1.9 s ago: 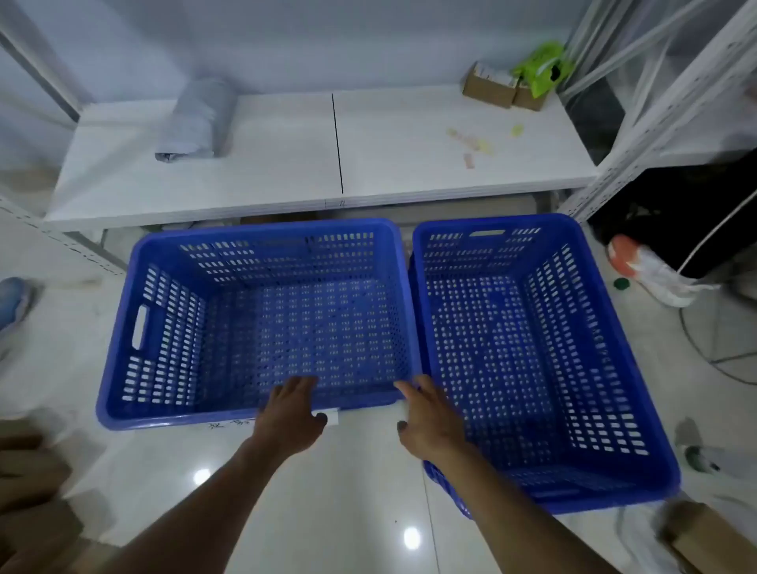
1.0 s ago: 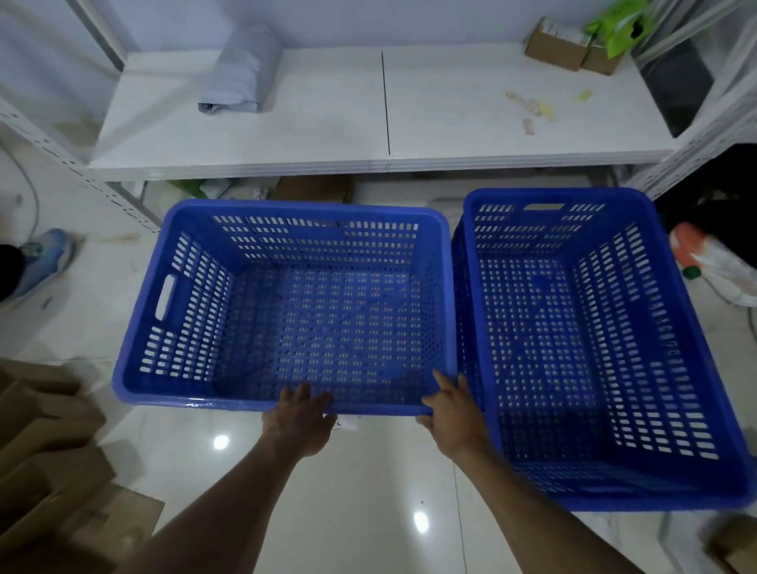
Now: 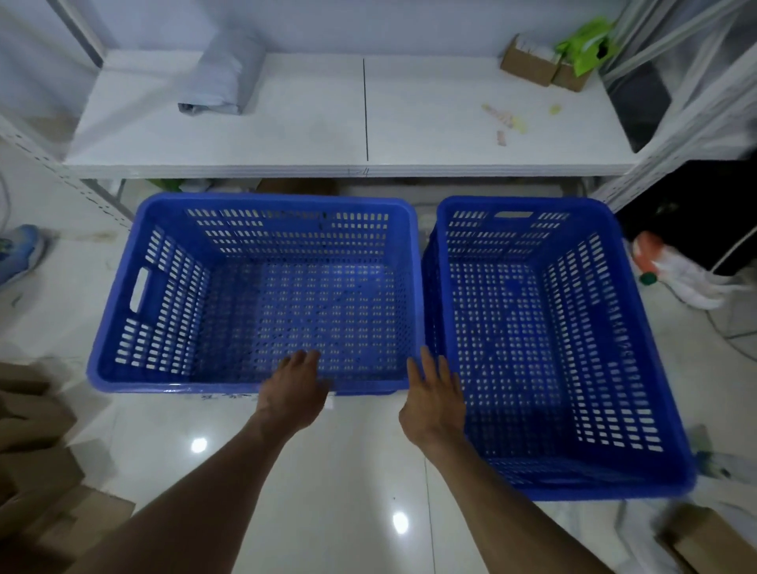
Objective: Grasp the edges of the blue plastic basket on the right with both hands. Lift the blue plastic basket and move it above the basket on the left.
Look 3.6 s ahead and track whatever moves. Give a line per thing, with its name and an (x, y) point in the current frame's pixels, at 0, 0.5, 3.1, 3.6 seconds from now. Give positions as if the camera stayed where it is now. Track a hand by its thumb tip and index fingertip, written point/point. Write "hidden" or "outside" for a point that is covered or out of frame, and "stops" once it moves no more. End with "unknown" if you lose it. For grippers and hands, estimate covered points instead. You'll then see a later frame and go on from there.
blue plastic basket: (542, 341) (542, 341) (573, 379) (706, 372)
blue plastic basket with white label: (272, 296) (291, 303) (250, 294) (250, 294)
left hand: (327, 378)/(317, 358) (438, 368)/(418, 348) (486, 404)/(475, 398) (588, 392)/(592, 385)
right hand: (411, 399)/(415, 353) (522, 393)/(547, 365) (712, 497)/(696, 499) outside

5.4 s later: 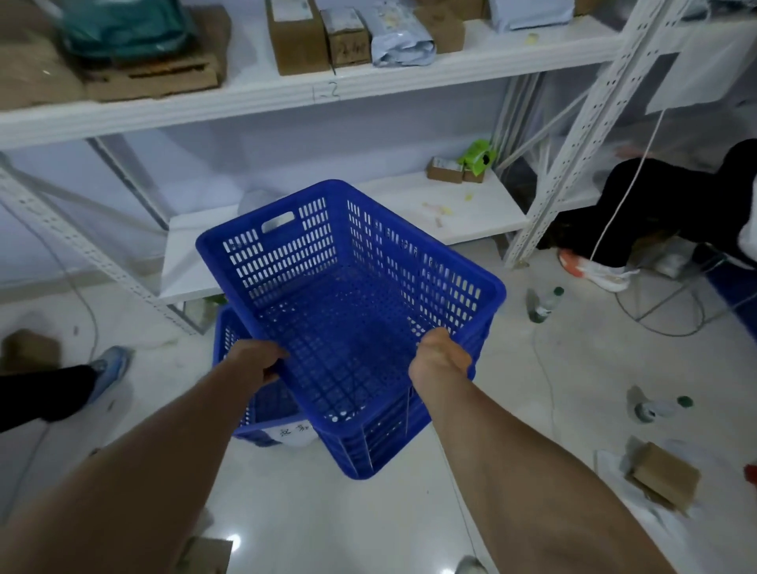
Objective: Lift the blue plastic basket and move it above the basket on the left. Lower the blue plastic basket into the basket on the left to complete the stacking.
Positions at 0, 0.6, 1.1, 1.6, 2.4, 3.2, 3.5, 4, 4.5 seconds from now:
blue plastic basket: (349, 320) (273, 333) (272, 332) (266, 332) (271, 333) (275, 314) (264, 301) (301, 283) (298, 288)
left hand: (287, 357)/(276, 358) (221, 388)/(207, 392) (221, 399)/(216, 403) (193, 386)/(189, 367) (211, 400)/(224, 390) (239, 395)/(245, 385) (279, 371)/(286, 374) (323, 337)/(330, 340) (322, 350)/(331, 351)
right hand: (442, 337)/(436, 345) (367, 351)/(368, 360) (373, 366)/(386, 370) (349, 369)/(390, 359) (244, 443)/(250, 439) (281, 433)/(278, 426) (349, 375)/(338, 376) (389, 333)/(382, 335) (390, 340)/(382, 346)

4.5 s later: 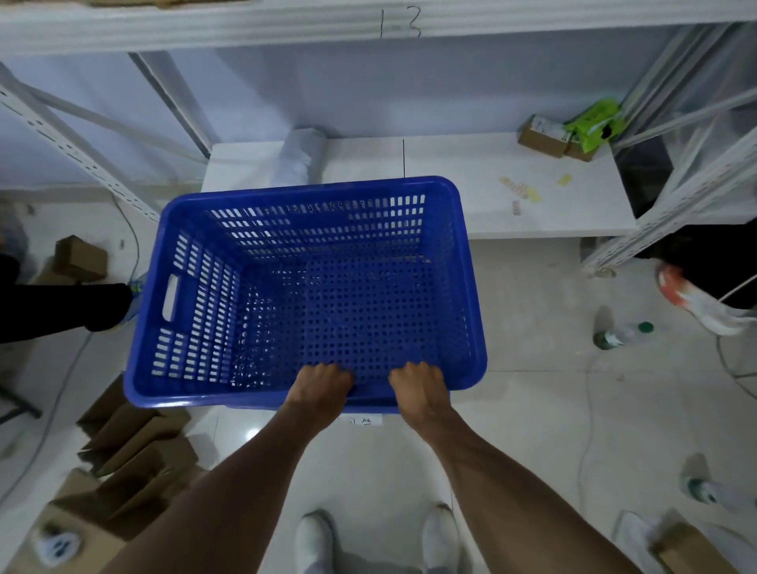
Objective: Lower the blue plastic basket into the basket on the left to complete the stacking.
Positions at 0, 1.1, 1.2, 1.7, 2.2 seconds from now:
blue plastic basket: (319, 296) (296, 301) stops
left hand: (332, 381)/(343, 379) (216, 393)/(231, 392) (216, 395)/(231, 393) (207, 398)/(225, 394) (217, 387)/(230, 384)
right hand: (415, 388)/(405, 393) (351, 403)/(339, 407) (348, 414)/(337, 412) (335, 419)/(318, 421) (333, 423)/(324, 408)

